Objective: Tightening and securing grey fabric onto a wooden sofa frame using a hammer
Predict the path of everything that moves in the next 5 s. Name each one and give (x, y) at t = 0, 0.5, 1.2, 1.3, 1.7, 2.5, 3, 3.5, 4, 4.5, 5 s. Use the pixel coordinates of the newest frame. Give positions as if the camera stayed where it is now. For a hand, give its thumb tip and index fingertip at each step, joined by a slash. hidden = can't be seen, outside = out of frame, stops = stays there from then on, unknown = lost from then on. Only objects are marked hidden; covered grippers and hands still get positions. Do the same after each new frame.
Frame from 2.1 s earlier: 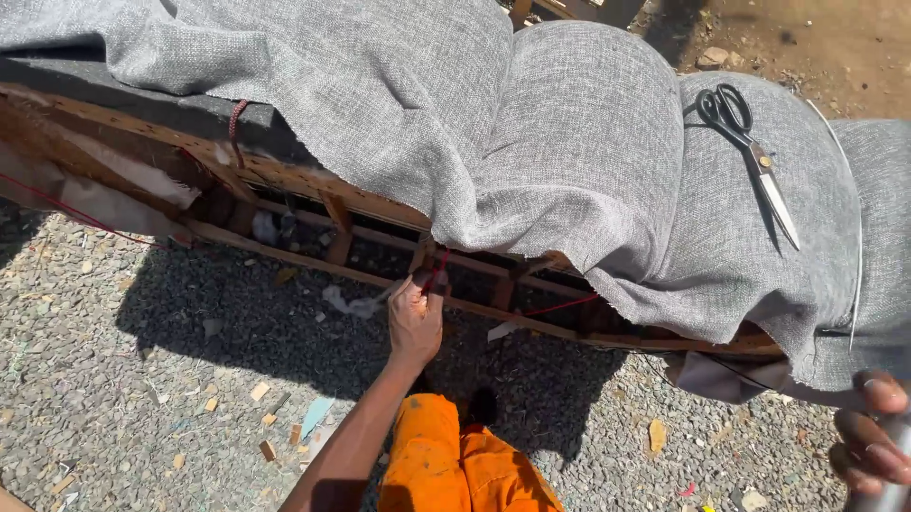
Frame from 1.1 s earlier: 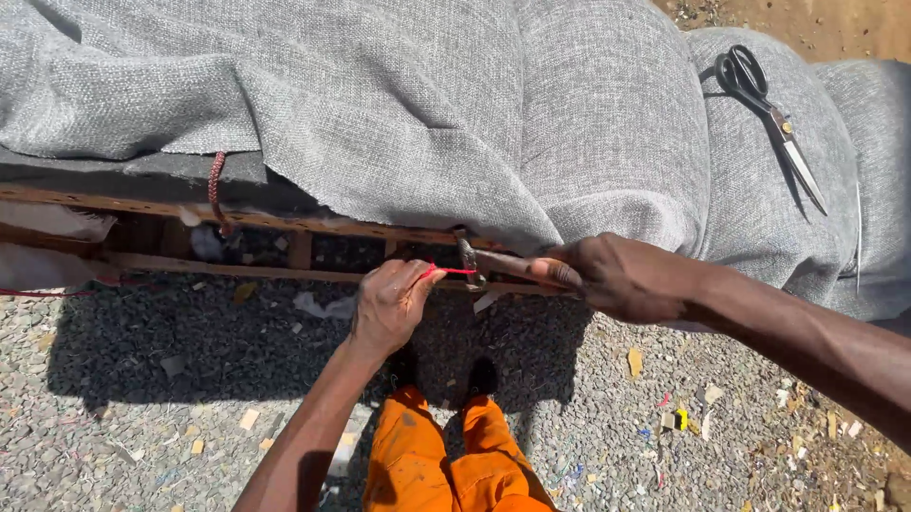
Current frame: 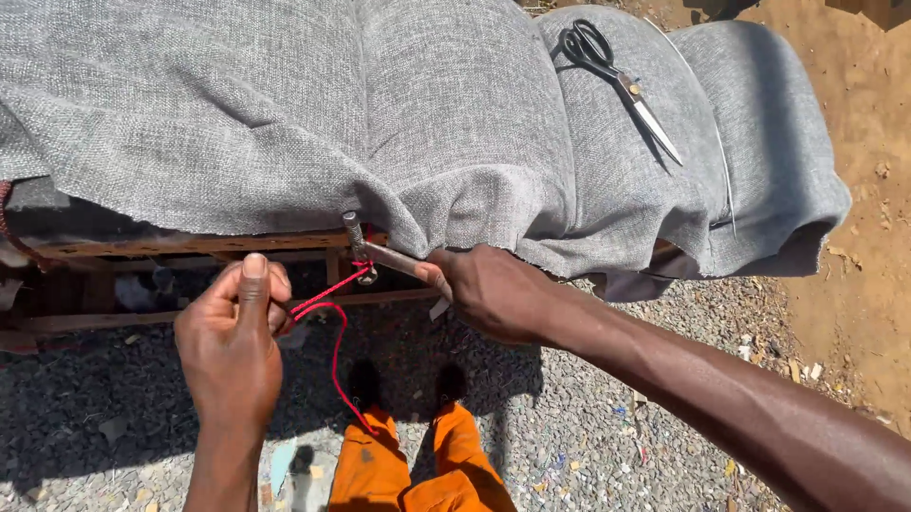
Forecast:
metal hammer with bolt head: (420, 270) (440, 313) (370, 361) (375, 371) (395, 361) (402, 357) (400, 364) (417, 430) (427, 480) (429, 496) (441, 458)
thin red cord: (320, 299) (314, 256) (343, 308) (348, 318) (358, 435) (385, 345) (383, 367) (388, 409) (371, 350) (373, 364) (409, 403)
left hand: (260, 252)/(294, 296) (298, 250)/(308, 257) (311, 397)/(320, 450) (323, 429)/(347, 414) (317, 464)/(329, 469) (403, 265)/(392, 252) (402, 253)/(374, 257) (403, 340)/(364, 375) (408, 396)/(378, 422) (412, 410)/(386, 437) (439, 379)/(435, 277)
right hand: (427, 262)/(433, 290) (412, 274)/(401, 313) (334, 327)/(344, 331) (337, 333)/(356, 350) (389, 331)/(376, 364) (392, 361)/(381, 395) (407, 399)/(394, 434) (427, 470)/outside outside outside (445, 501)/outside

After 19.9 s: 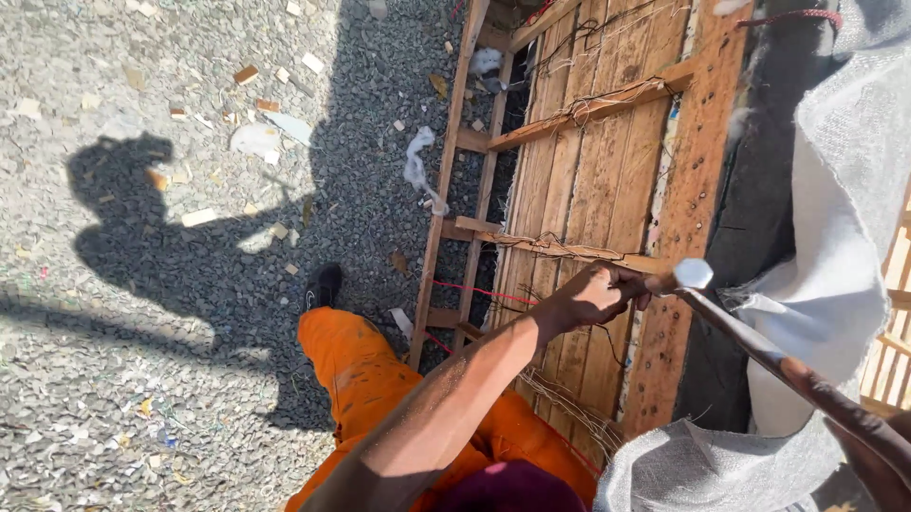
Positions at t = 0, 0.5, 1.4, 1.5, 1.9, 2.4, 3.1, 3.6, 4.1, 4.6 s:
metal hammer with bolt head: (776, 363) (770, 444) outside stops
thin red cord: (645, 283) (626, 278) hidden hidden hidden hidden hidden hidden hidden hidden
grey upholstery fabric: (840, 270) (840, 270) (789, 296) (808, 288) (819, 284) (808, 281) (796, 283) (786, 290) (802, 281) (805, 295)
left hand: (649, 287)/(651, 303) (616, 270)/(596, 249) (668, 325)/(680, 326) (702, 309)/(722, 313) (782, 299)/(819, 314) (821, 299)/(818, 308) (794, 307)/(797, 311) (807, 314)/(775, 304) (841, 301)/(810, 297) (773, 296)/(762, 292)

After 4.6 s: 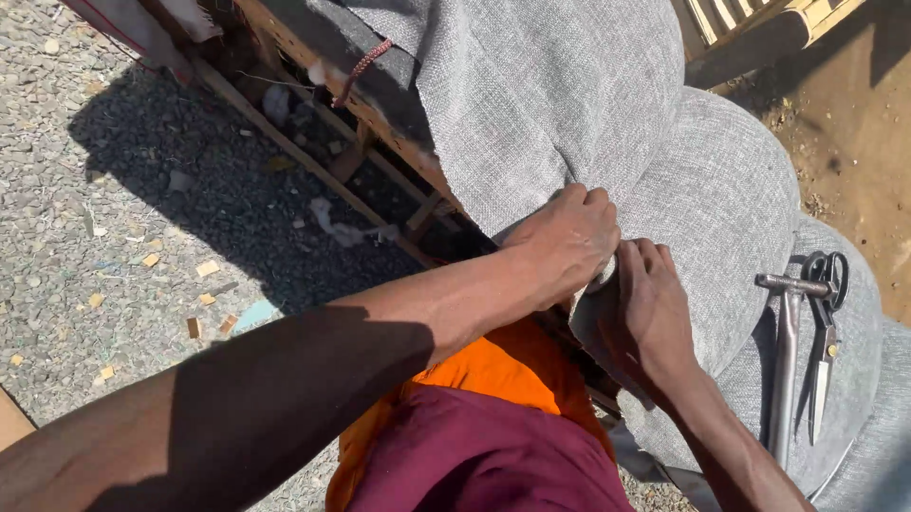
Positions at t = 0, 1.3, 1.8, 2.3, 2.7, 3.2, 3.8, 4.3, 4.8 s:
grey upholstery fabric: (626, 156) (600, 189) (599, 159) (581, 151) (551, 150) (590, 166) (608, 166) (601, 157) (602, 153)
left hand: (582, 253)/(575, 251) (560, 246)/(555, 274) (550, 242)/(540, 272) (572, 250)/(560, 271) (514, 305)/(513, 297) (576, 326)/(549, 365) (529, 287)/(531, 280) (536, 285)/(548, 300) (566, 277)/(529, 257)
right hand: (625, 269)/(614, 264) (872, 124)/(861, 120) (700, 62)/(698, 42) (678, 213)/(649, 161) (666, 278)/(618, 252) (650, 279)/(606, 241) (647, 284)/(607, 233) (652, 272)/(605, 239) (624, 256)/(597, 231)

